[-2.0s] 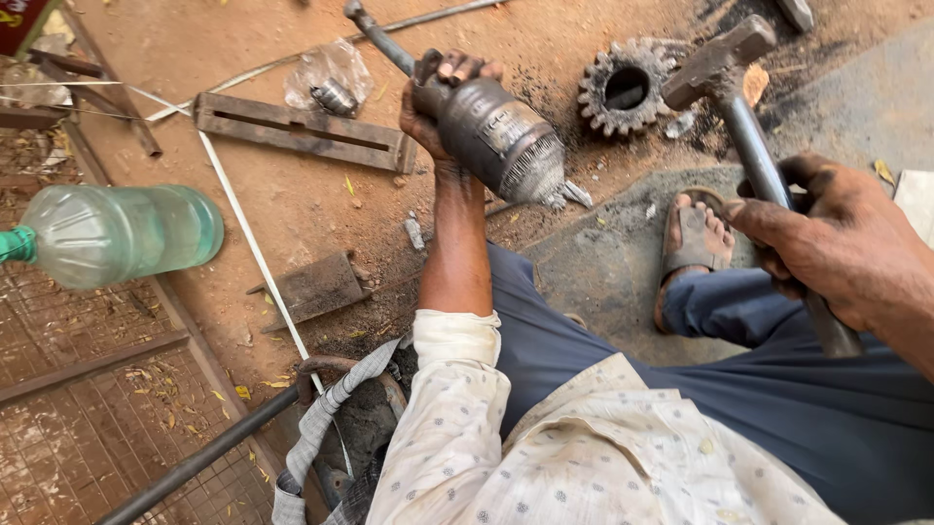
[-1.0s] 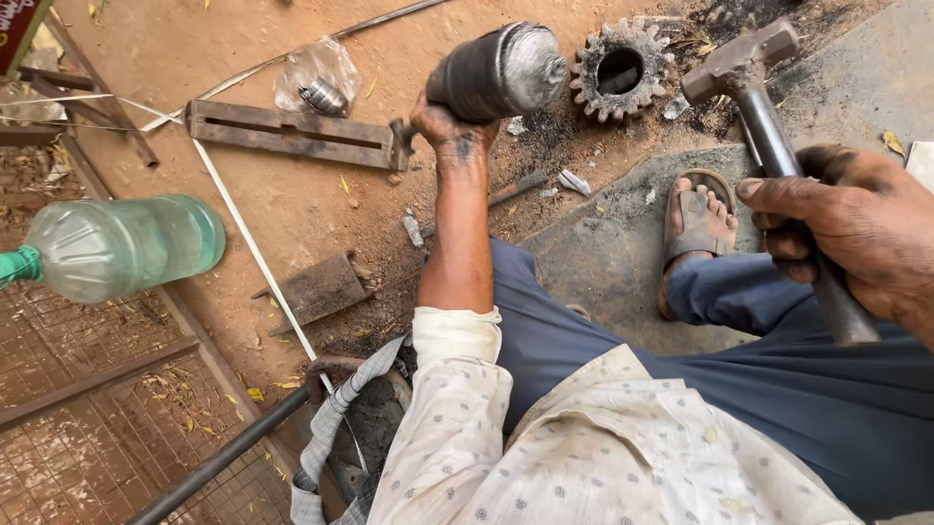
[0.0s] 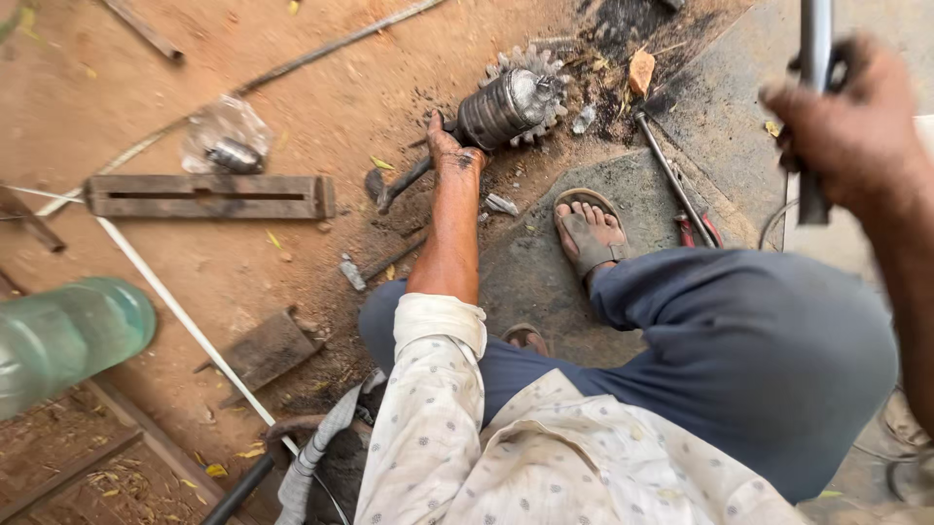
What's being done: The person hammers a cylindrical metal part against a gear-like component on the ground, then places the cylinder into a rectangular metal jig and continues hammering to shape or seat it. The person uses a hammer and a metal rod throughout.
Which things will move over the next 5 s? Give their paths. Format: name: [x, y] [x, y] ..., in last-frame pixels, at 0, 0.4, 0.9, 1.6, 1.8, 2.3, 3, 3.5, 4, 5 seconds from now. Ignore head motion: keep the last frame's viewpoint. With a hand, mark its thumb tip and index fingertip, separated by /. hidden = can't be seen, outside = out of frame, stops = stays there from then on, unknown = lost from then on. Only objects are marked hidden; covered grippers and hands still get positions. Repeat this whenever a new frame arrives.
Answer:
ribbed cylindrical metal part: [501, 109] [497, 140] [497, 152] [656, 95] [679, 105] [715, 99] [633, 144] [535, 147] [531, 104] [535, 98]
heavy hammer with steel handle: [816, 73] [678, 179] [663, 187] [677, 164] [683, 155] [702, 123] [702, 123] [702, 123] [668, 191] [623, 40]
metal rod with flanged end: [409, 176] [410, 200] [405, 212] [541, 172] [562, 190] [588, 211] [543, 227] hidden hidden [433, 199]
left hand: [428, 107]/[457, 108] [428, 135]/[455, 148] [431, 166]/[452, 165] [552, 196]/[515, 158] [547, 213]/[539, 213] [587, 245]/[572, 266] [547, 262]/[532, 271] [528, 179]/[512, 158] [514, 153]/[490, 122] [534, 146]/[497, 82]
right hand: [773, 90]/[808, 70] [673, 234]/[684, 227] [644, 217]/[662, 194] [634, 114]/[646, 82] [676, 105]/[675, 79] [712, 99]/[709, 92] [639, 154]/[646, 113] [550, 191]/[566, 127] [668, 251]/[689, 229] [649, 76]/[644, 92]

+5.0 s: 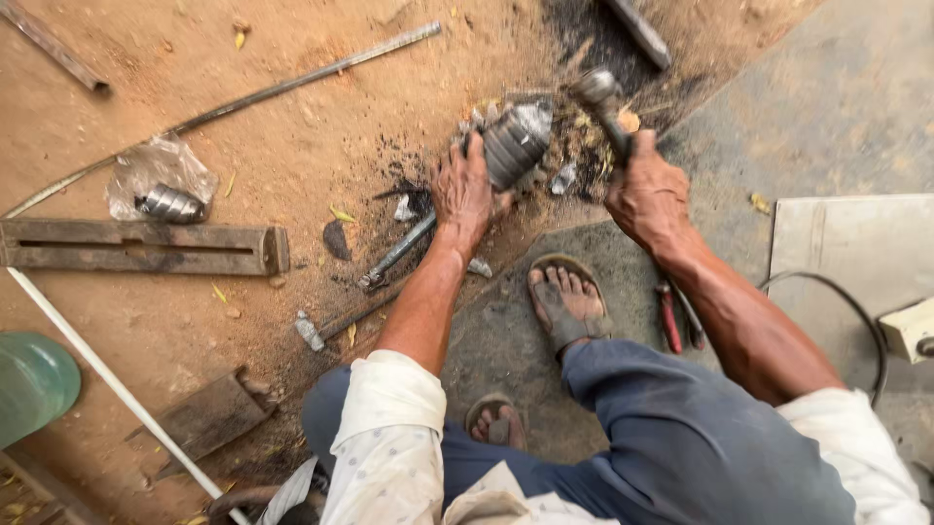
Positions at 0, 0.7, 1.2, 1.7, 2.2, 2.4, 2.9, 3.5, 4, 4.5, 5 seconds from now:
ribbed cylindrical metal part: [512, 144] [517, 145] [521, 144] [522, 155] [513, 137] [528, 151] [533, 149] [542, 145] [546, 145] [540, 161] [532, 138]
heavy hammer with steel handle: [614, 128] [720, 125] [732, 133] [644, 145] [662, 171] [724, 163] [648, 130] [808, 133] [792, 122] [634, 148] [838, 171]
metal rod with flanged end: [400, 249] [404, 247] [404, 248] [405, 253] [412, 246] [407, 220] [411, 224] [419, 224] [421, 225] [412, 225] [412, 226]
left hand: [509, 193]/[471, 126] [510, 201]/[474, 139] [512, 202]/[477, 140] [515, 202]/[483, 140] [490, 131]/[461, 126] [514, 167]/[498, 128] [520, 187]/[505, 128] [507, 140]/[502, 114] [514, 137]/[490, 121] [517, 192]/[511, 124] [516, 173]/[498, 105]
right hand: [635, 141]/[629, 154] [662, 159]/[682, 135] [652, 152]/[659, 139] [635, 181]/[644, 173] [647, 197]/[660, 189] [686, 178]/[694, 184] [656, 174]/[665, 156] [685, 163]/[713, 130] [699, 147]/[729, 114] [640, 182]/[654, 174] [759, 192]/[791, 179]

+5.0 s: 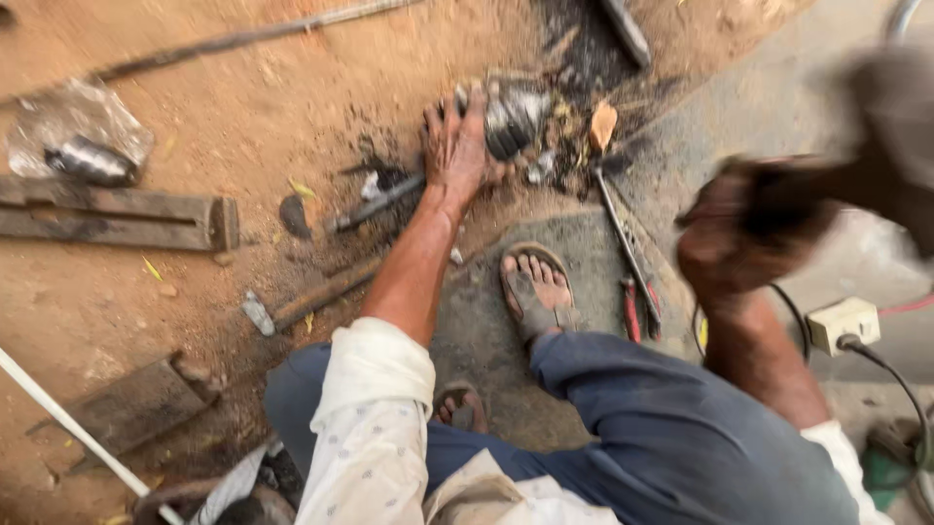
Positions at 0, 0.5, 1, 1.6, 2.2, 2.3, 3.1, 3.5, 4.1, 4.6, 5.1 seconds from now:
ribbed cylindrical metal part: [509, 122] [515, 118] [515, 121] [515, 120] [508, 147] [501, 136] [517, 123] [519, 119] [513, 123] [515, 115] [515, 112]
heavy hammer with steel handle: [825, 178] [663, 87] [691, 65] [765, 125] [666, 128] [685, 142] [610, 120] [632, 110] [638, 102] [831, 203] [658, 80]
metal rod with flanged end: [378, 204] [383, 207] [385, 203] [381, 207] [382, 218] [393, 220] [375, 189] stops
left hand: [490, 157]/[477, 83] [476, 139]/[480, 84] [495, 146]/[477, 96] [504, 167]/[479, 99] [498, 197]/[479, 117] [499, 184]/[469, 116] [480, 124]/[488, 90] [473, 132]/[485, 72] [510, 173]/[492, 95] [497, 159]/[479, 81] [497, 149]/[488, 80]
right hand: [738, 194]/[767, 184] [650, 143]/[659, 130] [667, 134]/[676, 119] [722, 133]/[813, 75] [642, 169]/[653, 173] [656, 188]/[659, 181] [614, 165]/[626, 154] [617, 129]/[618, 120] [626, 140]/[622, 141] [836, 231]/[798, 179] [644, 138]/[650, 133]

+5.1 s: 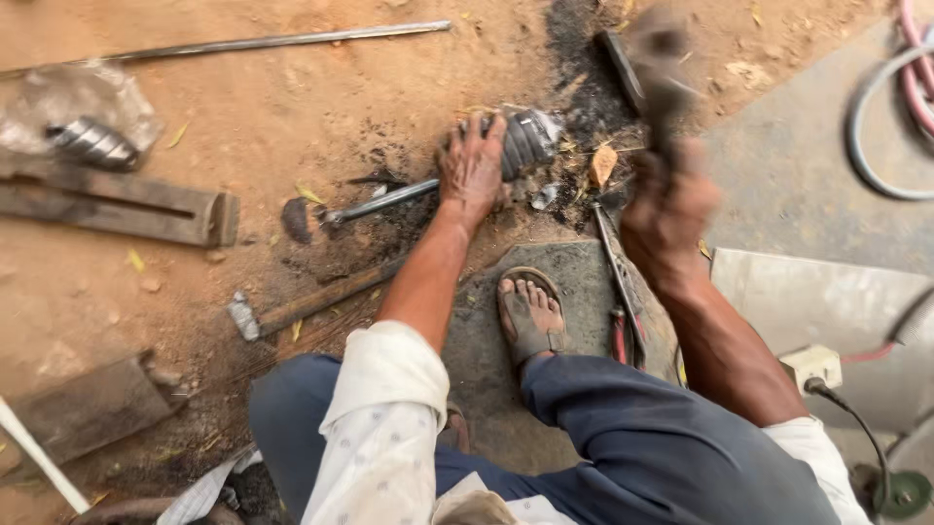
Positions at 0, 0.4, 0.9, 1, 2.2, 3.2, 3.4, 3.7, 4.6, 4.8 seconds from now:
heavy hammer with steel handle: [664, 124] [620, 145] [655, 120] [775, 132] [816, 295] [758, 188] [643, 220] [777, 165] [601, 171] [646, 176]
metal rod with flanged end: [379, 203] [385, 212] [382, 203] [382, 206] [378, 215] [377, 213] [378, 213] [374, 213] [376, 212] [402, 248]
left hand: [501, 176]/[500, 111] [503, 171]/[504, 103] [499, 181]/[500, 114] [496, 180]/[500, 113] [499, 198]/[504, 128] [505, 204]/[502, 127] [510, 197]/[505, 115] [511, 185]/[502, 114] [500, 193]/[493, 106] [511, 203]/[488, 114]
right hand: [648, 175]/[653, 172] [619, 165]/[625, 153] [640, 155]/[647, 130] [679, 177]/[674, 157] [668, 234]/[666, 233] [700, 231]/[692, 223] [621, 213]/[618, 217] [728, 210]/[704, 203] [593, 192]/[594, 188] [633, 208]/[622, 210]

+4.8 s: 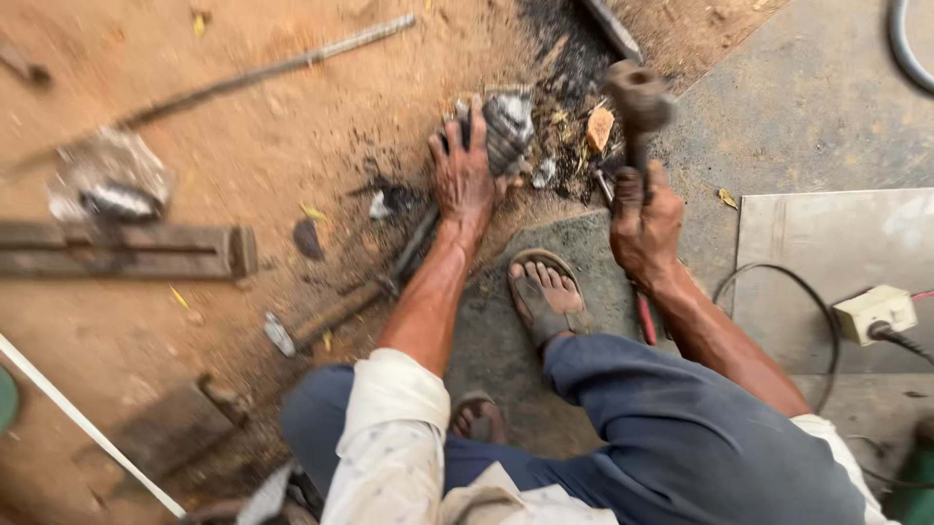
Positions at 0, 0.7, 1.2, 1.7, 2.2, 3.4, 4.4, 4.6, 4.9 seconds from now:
ribbed cylindrical metal part: [504, 134] [515, 126] [513, 124] [514, 123] [513, 125] [523, 123] [517, 139] [512, 132] [524, 127]
heavy hammer with steel handle: [638, 139] [647, 76] [646, 70] [673, 52] [634, 94] [668, 160] [717, 140] [833, 182] [598, 132]
metal rod with flanged end: [412, 251] [410, 234] [407, 230] [407, 230] [404, 226] [402, 221] [369, 205] stops
left hand: [513, 186]/[470, 102] [502, 162]/[482, 98] [483, 159]/[481, 97] [484, 158]/[481, 98] [491, 171]/[480, 103] [488, 150]/[482, 93] [498, 183]/[483, 111] [497, 186]/[478, 107] [505, 179]/[487, 99]
right hand: [627, 175]/[619, 178] [648, 124]/[651, 108] [657, 125]/[663, 109] [669, 123]/[675, 92] [621, 137]/[623, 135] [642, 150]/[633, 131] [687, 177]/[682, 178] [843, 212]/[804, 182] [601, 152]/[611, 140]

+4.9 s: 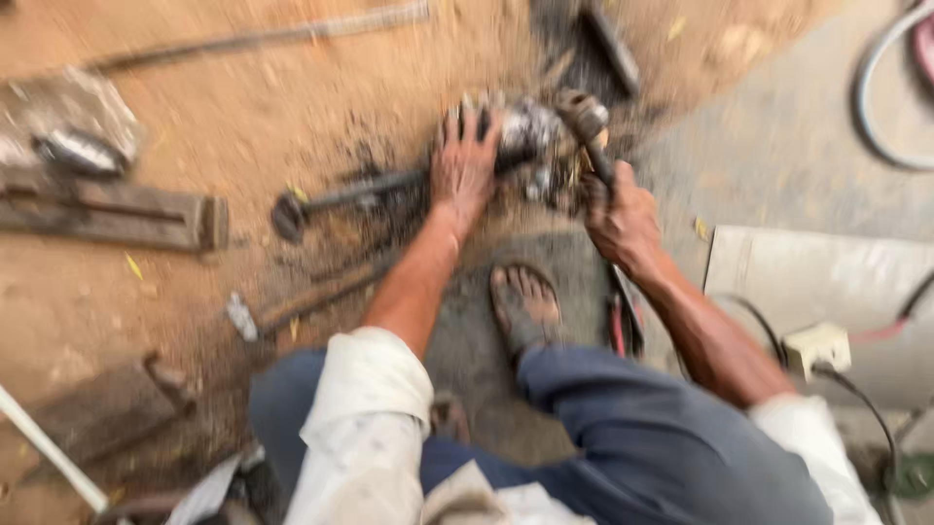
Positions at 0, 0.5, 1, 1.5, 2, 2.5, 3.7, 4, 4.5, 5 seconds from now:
heavy hammer with steel handle: [595, 149] [601, 150] [600, 151] [667, 161] [604, 141] [620, 143] [816, 234] [624, 124] [638, 122] [626, 135]
metal rod with flanged end: [360, 190] [360, 187] [360, 191] [355, 196] [358, 190] [237, 280] stops
left hand: [497, 182]/[491, 101] [478, 147]/[493, 97] [488, 156]/[498, 94] [494, 182]/[482, 108] [482, 163]/[489, 105] [478, 134]/[486, 85] [479, 182]/[488, 111] [480, 152]/[494, 98] [478, 159]/[495, 100] [486, 176]/[492, 100]
right hand: [597, 168]/[606, 158] [609, 172]/[615, 146] [611, 166]/[616, 147] [656, 199]/[645, 206] [603, 166]/[608, 164] [610, 154]/[619, 138] [772, 244]/[750, 227] [620, 154]/[628, 146] [640, 158]/[637, 153] [616, 194]/[612, 195]

